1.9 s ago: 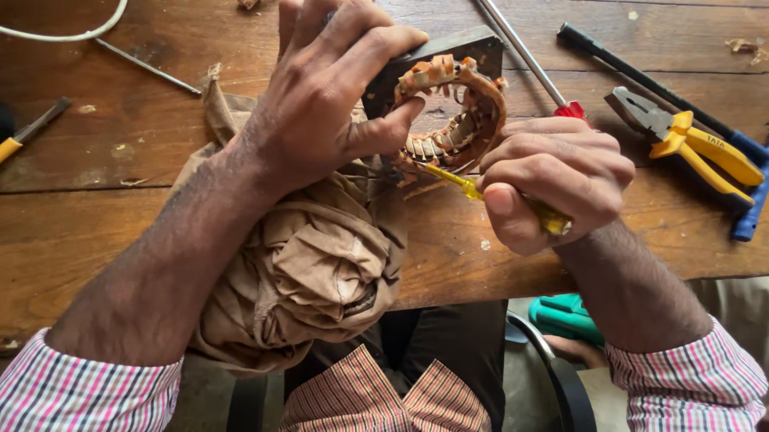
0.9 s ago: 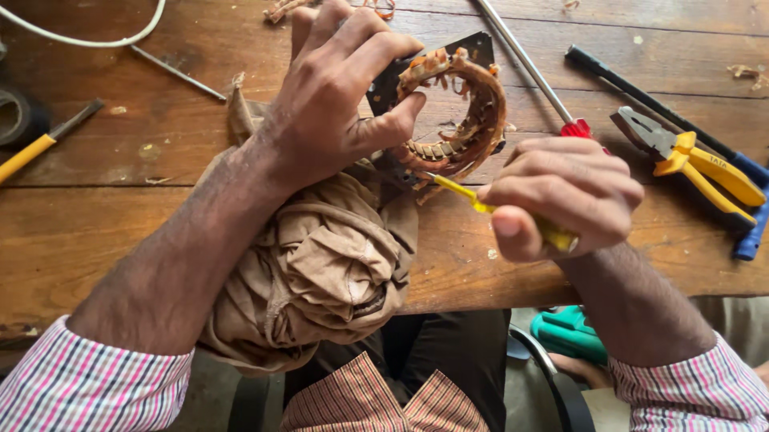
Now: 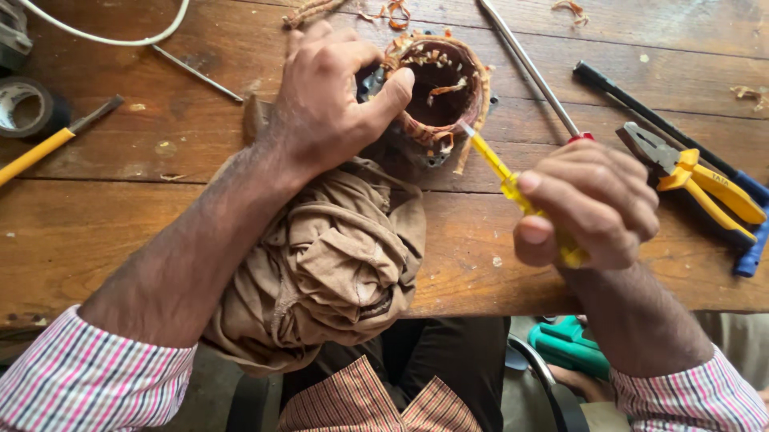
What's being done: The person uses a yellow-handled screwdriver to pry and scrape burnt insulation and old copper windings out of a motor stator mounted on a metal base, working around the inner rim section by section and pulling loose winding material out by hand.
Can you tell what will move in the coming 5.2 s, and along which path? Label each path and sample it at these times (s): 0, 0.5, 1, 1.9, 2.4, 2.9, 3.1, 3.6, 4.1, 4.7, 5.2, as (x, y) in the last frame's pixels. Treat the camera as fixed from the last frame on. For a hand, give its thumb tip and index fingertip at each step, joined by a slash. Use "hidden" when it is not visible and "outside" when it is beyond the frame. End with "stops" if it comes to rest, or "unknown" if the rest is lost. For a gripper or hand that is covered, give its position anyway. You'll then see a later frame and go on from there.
motor stator with copper windings: (433, 94) (445, 93) (432, 90) (437, 88) (438, 92) (439, 91) (440, 90) (433, 70) (434, 72) (434, 66) (429, 67)
yellow-handled screwdriver: (521, 194) (560, 146) (522, 185) (517, 196) (499, 200) (471, 198) (456, 205) (446, 182) (535, 148) (536, 128) (504, 64)
left hand: (408, 82)/(386, 68) (426, 146)/(433, 129) (421, 171)/(432, 150) (434, 165)/(420, 152) (438, 170)/(416, 159) (434, 168)/(413, 159) (420, 161)/(414, 100) (424, 132)/(420, 108) (434, 132)/(423, 116) (435, 97)/(434, 85) (428, 128)/(404, 93)
right hand: (533, 215)/(532, 173) (560, 145)/(569, 102) (539, 200)/(525, 167) (511, 215)/(512, 178) (488, 217)/(495, 185) (452, 212)/(472, 199) (422, 222)/(449, 212) (416, 207)/(439, 194) (518, 153)/(514, 150) (513, 123)/(515, 120) (469, 121)/(452, 78)

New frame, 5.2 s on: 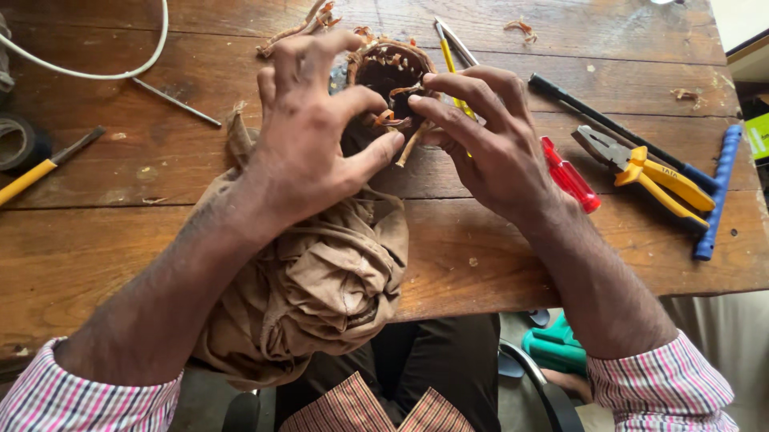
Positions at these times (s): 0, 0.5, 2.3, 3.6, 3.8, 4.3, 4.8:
motor stator with copper windings: (390, 91) (393, 91) (417, 81) (402, 84) (403, 83) stops
yellow-handled screwdriver: (458, 86) (451, 94) hidden (469, 153) (476, 137) (468, 159) (464, 159)
left hand: (394, 147)/(370, 116) (384, 134)/(386, 120) (406, 120)/(384, 113) (390, 151)/(374, 146) (394, 153)/(379, 150) (395, 148)/(397, 103) (393, 147)/(395, 101)

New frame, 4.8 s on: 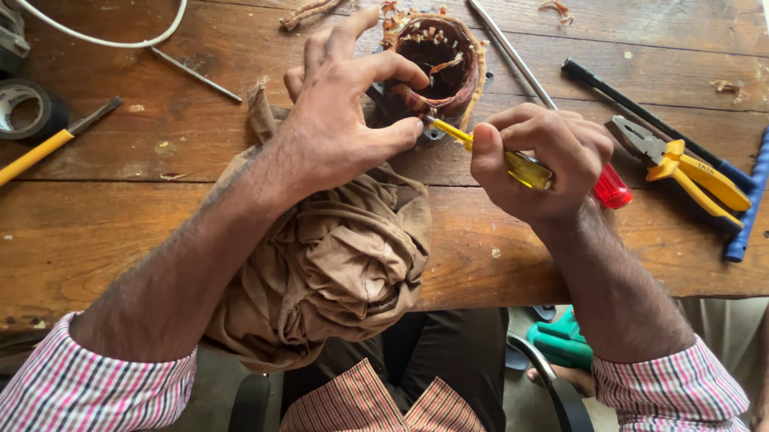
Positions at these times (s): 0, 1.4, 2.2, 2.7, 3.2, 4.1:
motor stator with copper windings: (433, 67) (440, 72) (430, 75) (462, 100) (460, 97) (452, 99)
yellow-handled screwdriver: (488, 149) (482, 167) (539, 112) (528, 165) (500, 171) (535, 141)
left hand: (413, 133)/(417, 85) (429, 141)/(427, 93) (428, 145)/(424, 109) (422, 167)/(428, 144) (418, 163)/(417, 144) (423, 149)/(445, 62)
right hand: (480, 125)/(503, 147) (476, 142)/(498, 160) (522, 97)/(583, 90) (529, 133)/(542, 143) (487, 145)/(495, 150) (558, 115)/(579, 107)

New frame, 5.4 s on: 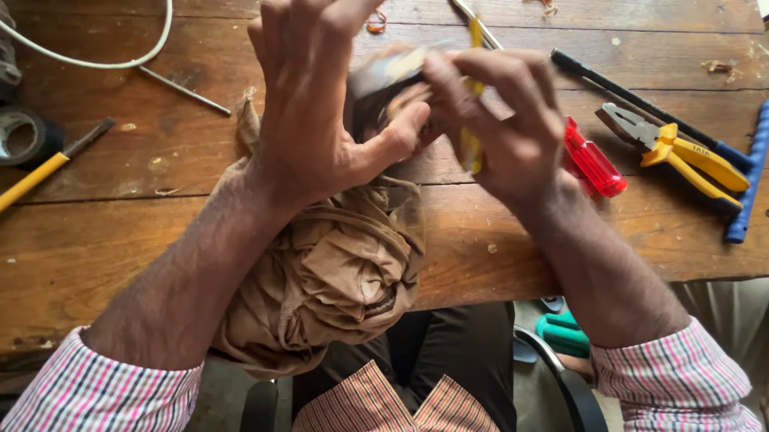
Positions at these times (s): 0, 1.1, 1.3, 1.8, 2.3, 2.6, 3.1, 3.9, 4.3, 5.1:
motor stator with copper windings: (399, 96) (405, 97) (407, 94) (421, 96) (419, 95) (417, 95) (416, 90) (417, 82) (416, 86) (411, 85)
yellow-handled screwdriver: (473, 94) (561, 105) (533, 98) (503, 150) (514, 156) (471, 145) (489, 156) (516, 162) (491, 154) (487, 149)
left hand: (411, 110)/(381, 7) (399, 83)/(392, 46) (405, 85)/(398, 39) (412, 71)/(407, 57) (416, 76)/(407, 54) (418, 77)/(409, 54) (415, 75)/(409, 46) (418, 74)/(409, 31) (413, 77)/(404, 37) (409, 80)/(401, 41)
right hand: (422, 102)/(435, 58) (525, 93)/(608, 68) (509, 105)/(589, 84) (471, 140)/(535, 145) (479, 140)/(539, 158) (458, 151)/(501, 150) (466, 151)/(525, 166) (470, 143)/(524, 156) (470, 156)/(507, 159) (458, 151)/(515, 155)

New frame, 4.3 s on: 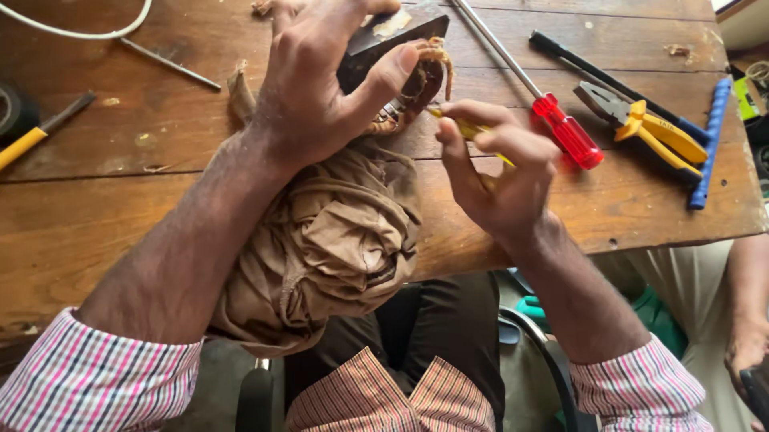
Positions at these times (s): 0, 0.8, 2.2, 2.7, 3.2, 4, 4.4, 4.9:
yellow-handled screwdriver: (473, 134) (470, 129) (468, 140) (499, 128) (495, 124) (540, 119) (503, 118) (461, 117)
right hand: (453, 137)/(490, 137) (441, 133)/(497, 133) (453, 135)/(501, 146) (492, 118)/(530, 117) (480, 116)/(532, 113) (502, 107)/(527, 100) (481, 107)/(536, 107) (469, 114)/(510, 103)

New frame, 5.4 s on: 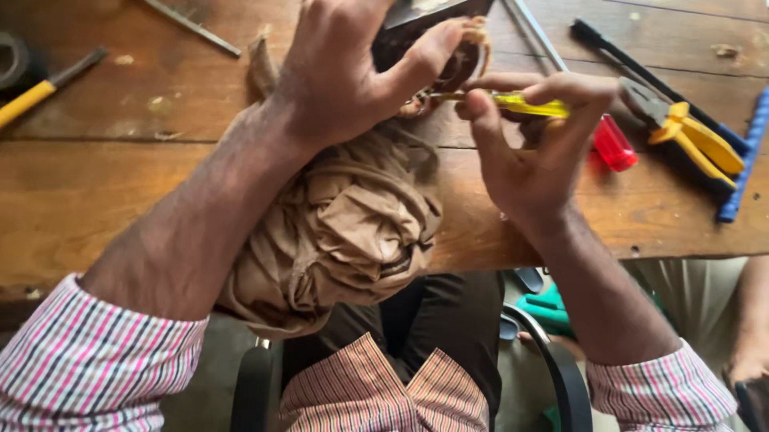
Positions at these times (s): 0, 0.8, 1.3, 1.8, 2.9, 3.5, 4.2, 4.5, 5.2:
yellow-handled screwdriver: (500, 102) (510, 111) (505, 119) (501, 129) (504, 135) (502, 125) (506, 74) (525, 88) (497, 108)
right hand: (495, 108)/(549, 88) (481, 105)/(548, 91) (499, 89)/(530, 119) (504, 94)/(529, 133) (496, 103)/(522, 135) (511, 91)/(515, 117) (484, 58)/(516, 52) (495, 90)/(541, 74) (465, 81)/(537, 77)

